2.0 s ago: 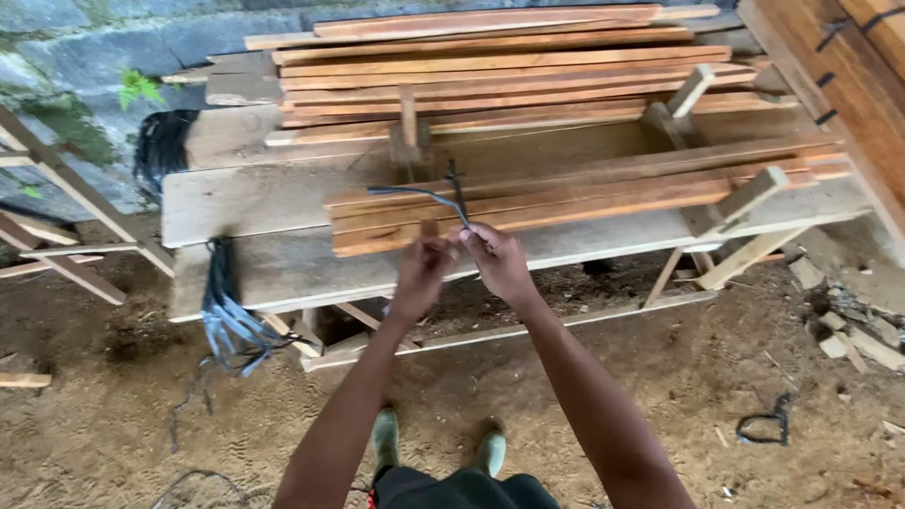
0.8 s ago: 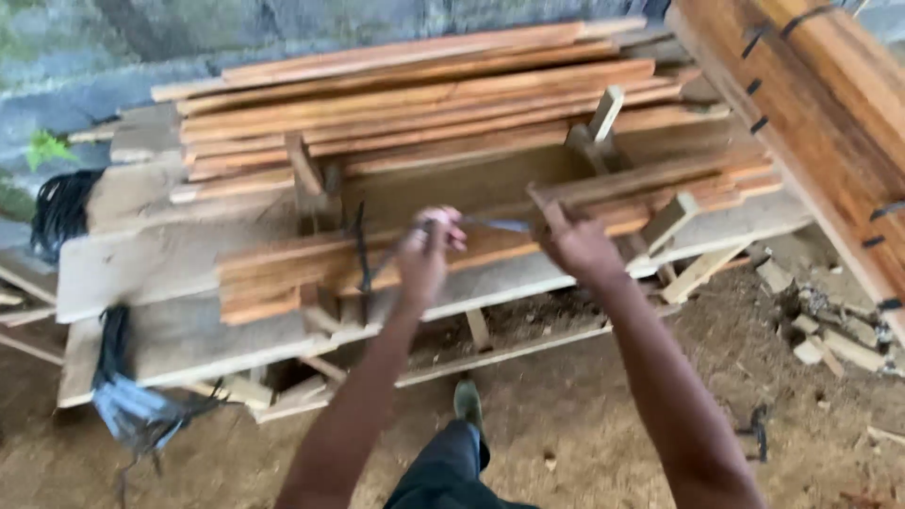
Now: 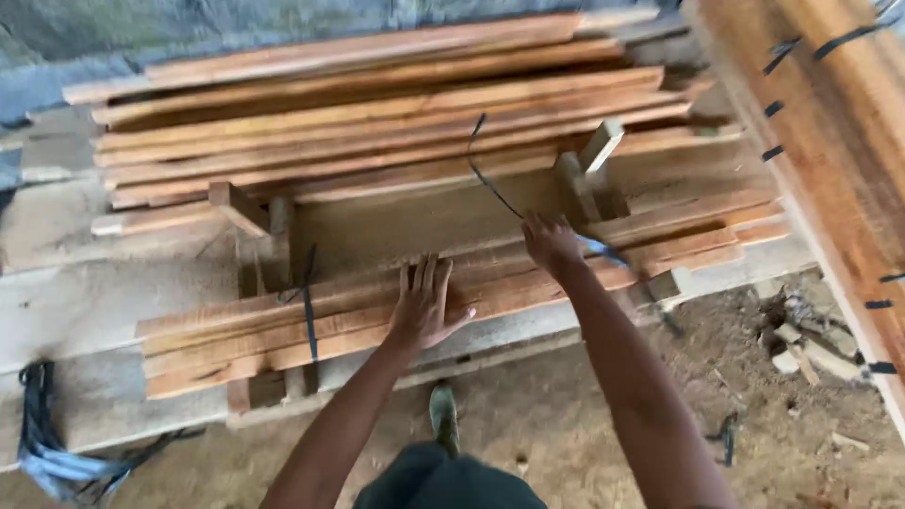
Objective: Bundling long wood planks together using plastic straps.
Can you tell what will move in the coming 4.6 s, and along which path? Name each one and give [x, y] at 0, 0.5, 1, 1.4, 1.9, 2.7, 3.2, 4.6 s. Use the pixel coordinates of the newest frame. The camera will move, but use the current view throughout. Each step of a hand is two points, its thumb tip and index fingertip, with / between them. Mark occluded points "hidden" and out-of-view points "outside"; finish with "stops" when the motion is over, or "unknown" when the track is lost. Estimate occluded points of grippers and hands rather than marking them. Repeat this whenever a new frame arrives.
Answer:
black plastic strap: [554, 235] [557, 247] [567, 248] [564, 260] [574, 253] [606, 250] [613, 258] [623, 313]
left hand: [473, 310]/[450, 260] [467, 323]/[450, 269] [470, 325]/[452, 272] [485, 338]/[469, 276] [520, 329]/[515, 264] [521, 356]/[532, 346] [551, 304]/[550, 294] [569, 348]/[578, 333]
right hand: [521, 224]/[527, 225] [519, 235]/[525, 242] [528, 238]/[538, 230] [523, 244]/[533, 229] [531, 248]/[527, 233] [567, 213]/[563, 212] [573, 223]/[569, 228] [637, 287]/[624, 282]

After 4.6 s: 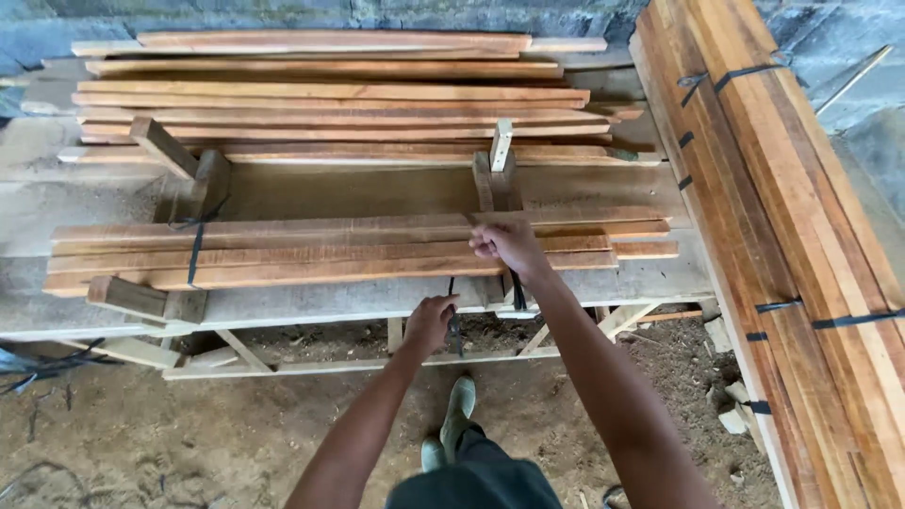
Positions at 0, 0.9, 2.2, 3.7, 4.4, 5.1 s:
black plastic strap: [488, 276] [463, 227] [458, 227] stops
left hand: [447, 310]/[460, 297] [462, 189]/[461, 194] [457, 197]/[453, 198] [460, 200]/[456, 212] [467, 199]/[445, 201] [463, 191]/[449, 221]
right hand: [480, 239]/[473, 235] [475, 179]/[473, 196] [478, 186]/[473, 188] [476, 199]/[469, 199] [479, 191]/[475, 187] [477, 191]/[477, 184]

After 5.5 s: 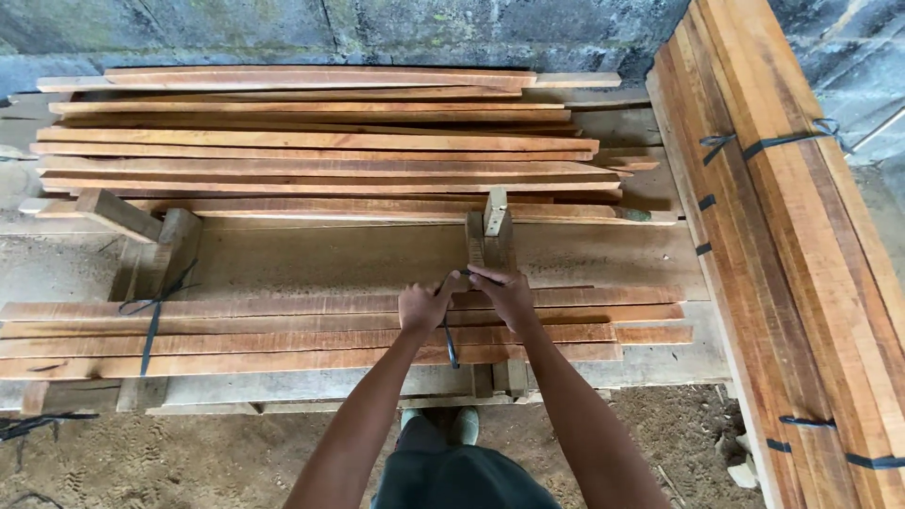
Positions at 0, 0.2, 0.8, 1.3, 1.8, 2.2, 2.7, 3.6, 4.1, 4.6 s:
black plastic strap: [447, 317] [446, 314] [448, 310] [452, 303] [448, 309] [457, 297] [454, 304] stops
left hand: [457, 272]/[447, 310] [456, 271]/[448, 307] [452, 271]/[446, 277] [423, 276]/[432, 283] [446, 285]/[447, 282] [442, 280]/[448, 273] [444, 279]/[445, 274] [447, 287]/[454, 298] [451, 306]/[459, 312] [448, 309]/[461, 321]
right hand: [472, 279]/[472, 265] [472, 278]/[471, 264] [478, 274]/[478, 263] [479, 267]/[481, 264] [464, 286]/[466, 265] [476, 245]/[479, 246] [464, 272]/[463, 262] [469, 263]/[469, 271] [470, 259]/[477, 258] [464, 249]/[462, 253]

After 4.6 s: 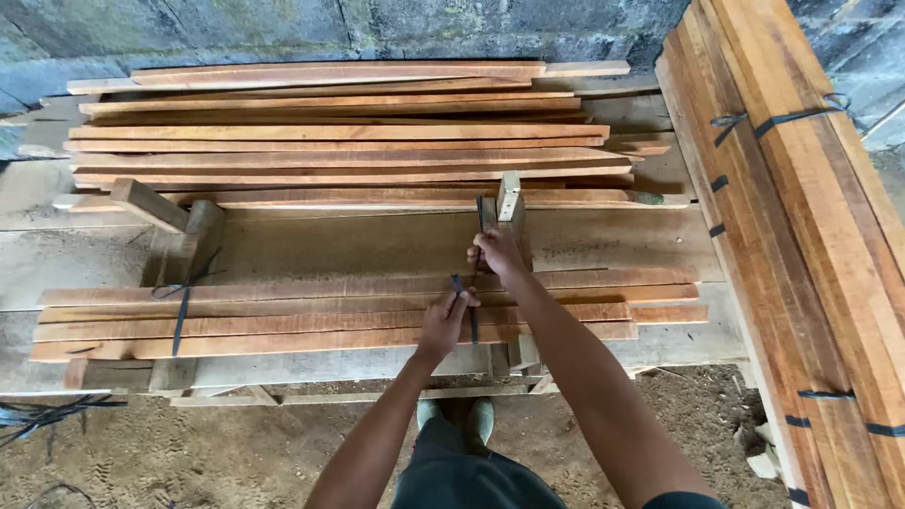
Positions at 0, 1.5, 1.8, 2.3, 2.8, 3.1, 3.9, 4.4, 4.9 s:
left hand: [463, 290]/[476, 302] [466, 294]/[470, 308] [448, 270]/[441, 284] [456, 283]/[459, 303] [457, 264]/[461, 283] [455, 280]/[463, 300] [447, 268]/[457, 280] [462, 270]/[464, 295] [459, 275]/[467, 300]
right hand: [477, 235]/[474, 240] [446, 242]/[457, 253] [449, 226]/[461, 243] [439, 233]/[454, 248] [450, 225]/[458, 239] [452, 218]/[463, 235] [443, 229]/[454, 244] [441, 228]/[455, 241] [439, 235]/[453, 250]

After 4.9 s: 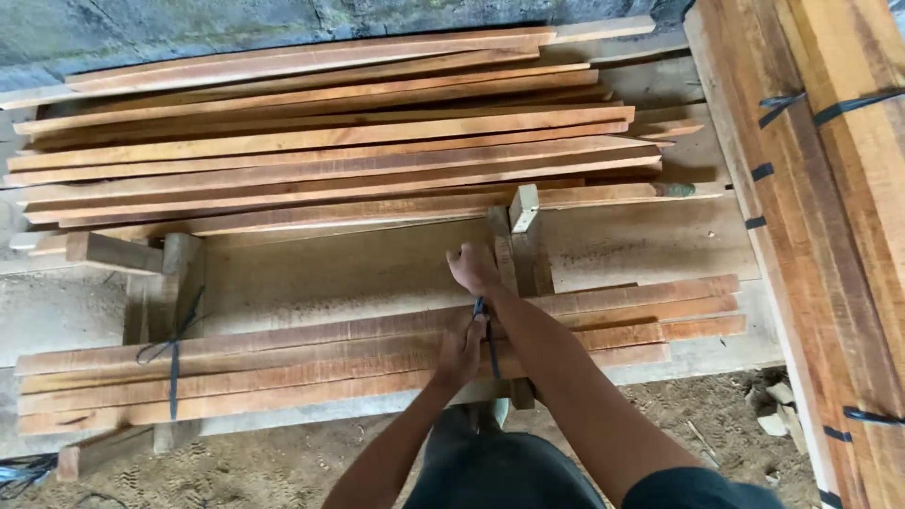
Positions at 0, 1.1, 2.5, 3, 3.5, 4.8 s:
left hand: [474, 315]/[484, 339] [458, 308]/[465, 330] [460, 285]/[456, 297] [464, 287]/[462, 307] [481, 288]/[470, 307] [468, 299]/[464, 294]
right hand: [446, 254]/[463, 268] [438, 259]/[452, 270] [481, 325]/[476, 323] [475, 319]/[476, 306] [511, 285]/[507, 310] [466, 281]/[478, 258]

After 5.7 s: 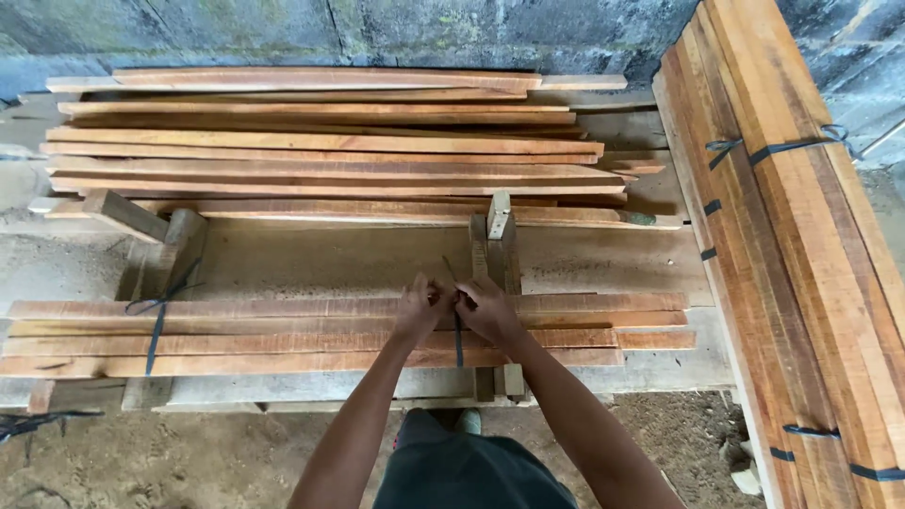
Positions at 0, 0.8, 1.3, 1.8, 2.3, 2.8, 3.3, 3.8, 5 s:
left hand: [448, 294]/[438, 292] [451, 293]/[428, 293] [447, 295]/[450, 293] [457, 300]/[448, 296] [455, 305]/[446, 311] [456, 303]/[446, 304] [465, 302]/[451, 303] [452, 296]/[445, 305] [433, 289]/[435, 305]
right hand: [459, 296]/[458, 287] [453, 293]/[457, 290] [453, 286]/[458, 297] [456, 280]/[459, 294] [460, 281]/[462, 274] [462, 276]/[464, 279] [460, 270]/[466, 270] [459, 242]/[470, 255] [437, 251]/[447, 264]

